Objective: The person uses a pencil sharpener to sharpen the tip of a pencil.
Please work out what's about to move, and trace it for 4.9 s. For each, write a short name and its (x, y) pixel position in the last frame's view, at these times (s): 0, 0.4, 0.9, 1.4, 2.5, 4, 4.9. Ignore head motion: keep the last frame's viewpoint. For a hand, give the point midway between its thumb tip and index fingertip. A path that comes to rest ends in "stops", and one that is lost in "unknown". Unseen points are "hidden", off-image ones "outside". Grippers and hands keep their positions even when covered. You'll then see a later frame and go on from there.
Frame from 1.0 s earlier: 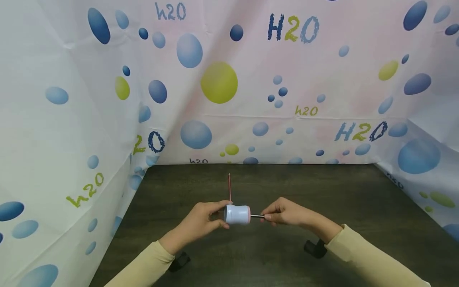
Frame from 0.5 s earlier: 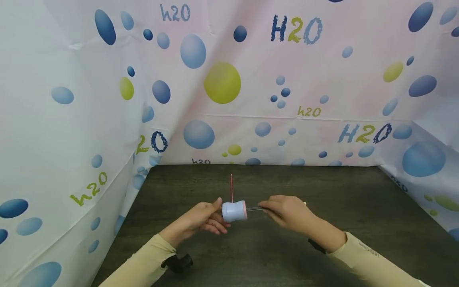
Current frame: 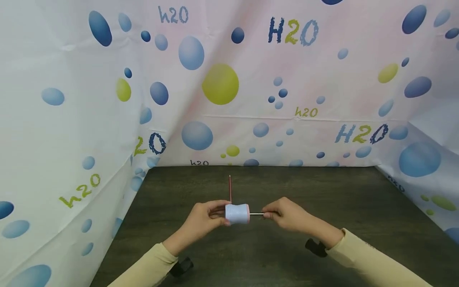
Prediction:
left hand: (231, 215) (229, 205) (227, 215) (229, 219) (231, 218) (226, 208) (227, 221)
right hand: (262, 218) (262, 212) (262, 208) (259, 218) (260, 219) (260, 207) (261, 224)

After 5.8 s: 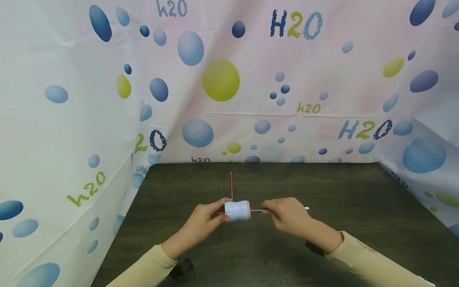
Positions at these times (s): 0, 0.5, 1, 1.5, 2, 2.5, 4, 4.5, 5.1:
left hand: (233, 213) (227, 202) (229, 210) (229, 203) (230, 217) (234, 221) (228, 207) (231, 215) (229, 209)
right hand: (261, 214) (260, 211) (258, 216) (261, 212) (263, 212) (264, 224) (261, 211) (260, 208) (260, 213)

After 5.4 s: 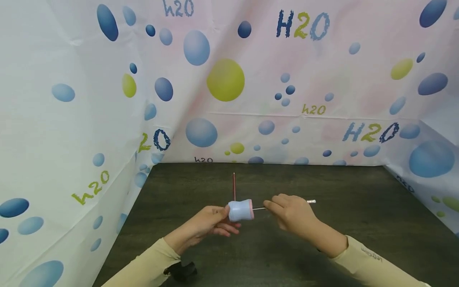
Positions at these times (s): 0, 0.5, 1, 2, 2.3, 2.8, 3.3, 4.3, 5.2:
light blue pencil sharpener with pink rim: (241, 210) (243, 220) (245, 204) (241, 215) (233, 211) (231, 208) (228, 206) (209, 201) (200, 199)
black pencil with white eraser: (279, 206) (280, 219) (280, 210) (279, 213) (281, 211) (282, 208) (284, 208) (289, 200) (283, 188)
left hand: (234, 211) (235, 221) (233, 205) (235, 215) (230, 213) (226, 209) (223, 207) (204, 202) (195, 201)
right hand: (265, 206) (265, 224) (265, 212) (263, 214) (269, 212) (270, 209) (272, 209) (282, 201) (277, 180)

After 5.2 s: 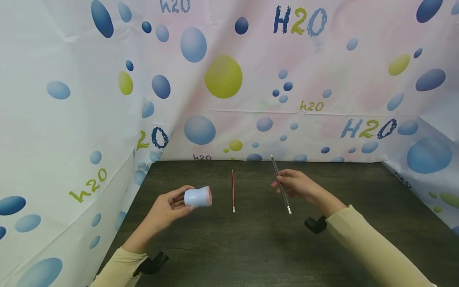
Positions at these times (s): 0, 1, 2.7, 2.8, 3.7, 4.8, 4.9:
light blue pencil sharpener with pink rim: (198, 197) (204, 200) (208, 203) (207, 203) (203, 203) stops
black pencil with white eraser: (281, 185) (265, 181) (259, 190) stops
left hand: (193, 198) (199, 200) (203, 204) (203, 204) (198, 203) stops
right hand: (275, 177) (264, 174) (257, 187) (257, 187) (239, 182) (231, 191) (231, 190)

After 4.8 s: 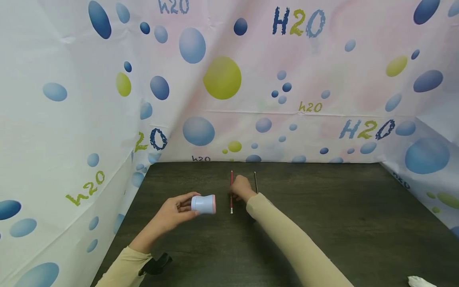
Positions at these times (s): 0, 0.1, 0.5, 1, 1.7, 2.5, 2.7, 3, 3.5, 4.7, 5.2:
light blue pencil sharpener with pink rim: (204, 204) (203, 204) (202, 201) (203, 199) (212, 199) (227, 213) (228, 213) (232, 216) (235, 206) (233, 213) (237, 217)
red pencil with white eraser: (232, 191) (232, 191) (234, 187) (244, 187) (259, 203) (270, 212) (271, 209) (270, 223) (274, 206) (272, 212) (274, 216)
left hand: (199, 204) (198, 204) (197, 201) (198, 198) (206, 197) (223, 214) (225, 216) (224, 217) (220, 203) (223, 206) (231, 223)
right hand: (231, 192) (230, 192) (232, 182) (241, 182) (255, 203) (264, 210) (264, 207) (257, 225) (263, 206) (260, 214) (261, 220)

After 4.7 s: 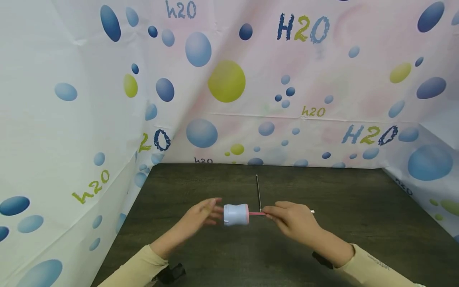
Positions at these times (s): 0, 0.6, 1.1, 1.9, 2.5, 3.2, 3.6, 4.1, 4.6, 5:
light blue pencil sharpener with pink rim: (236, 214) (239, 219) (240, 218) (240, 217) (239, 211) (241, 205) (239, 205) (240, 209) (238, 206) (242, 212)
red pencil with white eraser: (275, 213) (277, 218) (279, 206) (279, 220) (278, 207) (280, 208) (278, 204) (277, 218) (276, 203) (278, 210)
left hand: (225, 208) (233, 224) unknown
right hand: (262, 216) (264, 222) (266, 209) (264, 221) (269, 206) (265, 209) (270, 202) (263, 219) (266, 202) (262, 212)

